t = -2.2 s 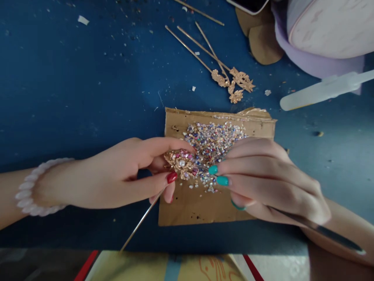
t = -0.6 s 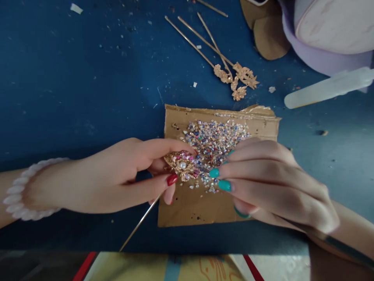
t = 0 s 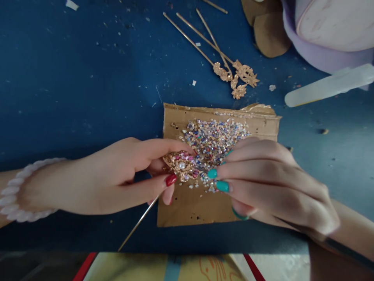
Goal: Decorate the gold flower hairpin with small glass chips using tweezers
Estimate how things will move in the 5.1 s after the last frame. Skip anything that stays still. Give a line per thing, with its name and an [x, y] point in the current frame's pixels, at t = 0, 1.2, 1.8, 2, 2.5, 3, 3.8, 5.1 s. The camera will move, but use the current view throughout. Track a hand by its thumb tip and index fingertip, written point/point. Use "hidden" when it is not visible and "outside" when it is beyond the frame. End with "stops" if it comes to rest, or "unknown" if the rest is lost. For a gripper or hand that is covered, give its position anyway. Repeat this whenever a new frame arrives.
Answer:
metal tweezers: [293, 225] [289, 217] [290, 220] [290, 219] [289, 221] [288, 220] [288, 220] [283, 223]
right hand: [230, 201]/[220, 191] [224, 199]/[218, 188] [232, 200]/[219, 191] [232, 194]/[222, 191] [237, 195]/[221, 198] [233, 194]/[219, 192] [226, 195]/[218, 192] [215, 194]/[213, 189]

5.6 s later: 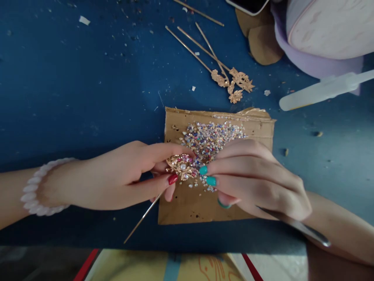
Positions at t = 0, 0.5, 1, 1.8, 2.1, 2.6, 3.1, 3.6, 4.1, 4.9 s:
metal tweezers: [269, 212] [273, 217] [272, 210] [272, 213] [276, 213] [274, 211] [271, 224] [255, 216] [252, 219] [254, 231]
left hand: [171, 175]/[200, 161] [172, 175]/[200, 160] [173, 176]/[197, 158] [172, 177]/[200, 158] [173, 177]/[198, 159] [175, 178]/[198, 161] [175, 177]/[199, 155] [179, 182]/[203, 157] stops
right hand: [214, 188]/[211, 188] [220, 191]/[211, 191] [223, 191]/[214, 185] [219, 194]/[213, 188] [226, 195]/[217, 188] [223, 191]/[215, 187] [217, 204]/[214, 197] [208, 205]/[205, 192] [207, 199]/[203, 195] [199, 224]/[206, 204]

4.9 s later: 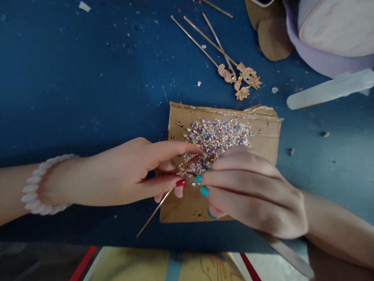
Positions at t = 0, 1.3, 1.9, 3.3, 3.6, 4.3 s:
gold flower hairpin with pearl and pink chips: [189, 167] [188, 161] [187, 157] [186, 156] stops
metal tweezers: [260, 233] [260, 234] [256, 220] hidden [240, 222] [242, 233]
left hand: [182, 178]/[206, 153] [180, 170]/[203, 149] [176, 166]/[201, 146] [176, 168]/[199, 144] [177, 165]/[198, 142] [176, 165]/[200, 141]
right hand: [203, 223]/[210, 203] [215, 206]/[210, 204] [209, 204]/[212, 198] unknown

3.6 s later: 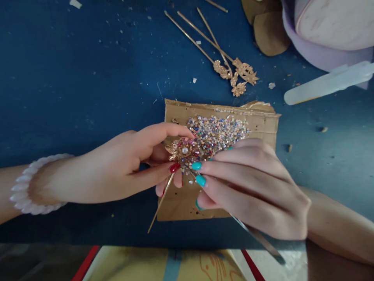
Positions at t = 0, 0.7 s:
metal tweezers: [236, 219] [238, 229]

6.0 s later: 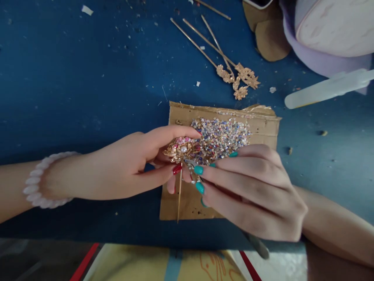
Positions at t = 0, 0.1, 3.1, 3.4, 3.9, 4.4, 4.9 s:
metal tweezers: hidden [244, 232] [283, 229] hidden hidden [263, 195] [263, 197]
left hand: [174, 166]/[201, 137] [175, 167]/[201, 138] [181, 177]/[205, 140] [180, 177]/[203, 140] [178, 177]/[203, 144] [180, 176]/[204, 145] [182, 175]/[204, 145]

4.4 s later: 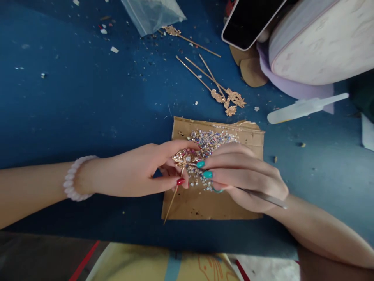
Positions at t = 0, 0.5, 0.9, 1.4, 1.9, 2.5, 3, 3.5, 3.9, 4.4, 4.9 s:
metal tweezers: [245, 190] [245, 191] [246, 190] [248, 191] [242, 187] [243, 175] [240, 174] [243, 174] [239, 169] [240, 170] [243, 172]
right hand: [211, 186]/[209, 182] [212, 187]/[209, 182] [210, 185]/[208, 182] [213, 188]/[212, 186] [210, 186]/[208, 179] [216, 178]/[211, 178] [212, 176]/[209, 178] [216, 176]/[212, 178] [212, 172]/[208, 174] [214, 175]/[210, 176] [219, 178]/[212, 181]

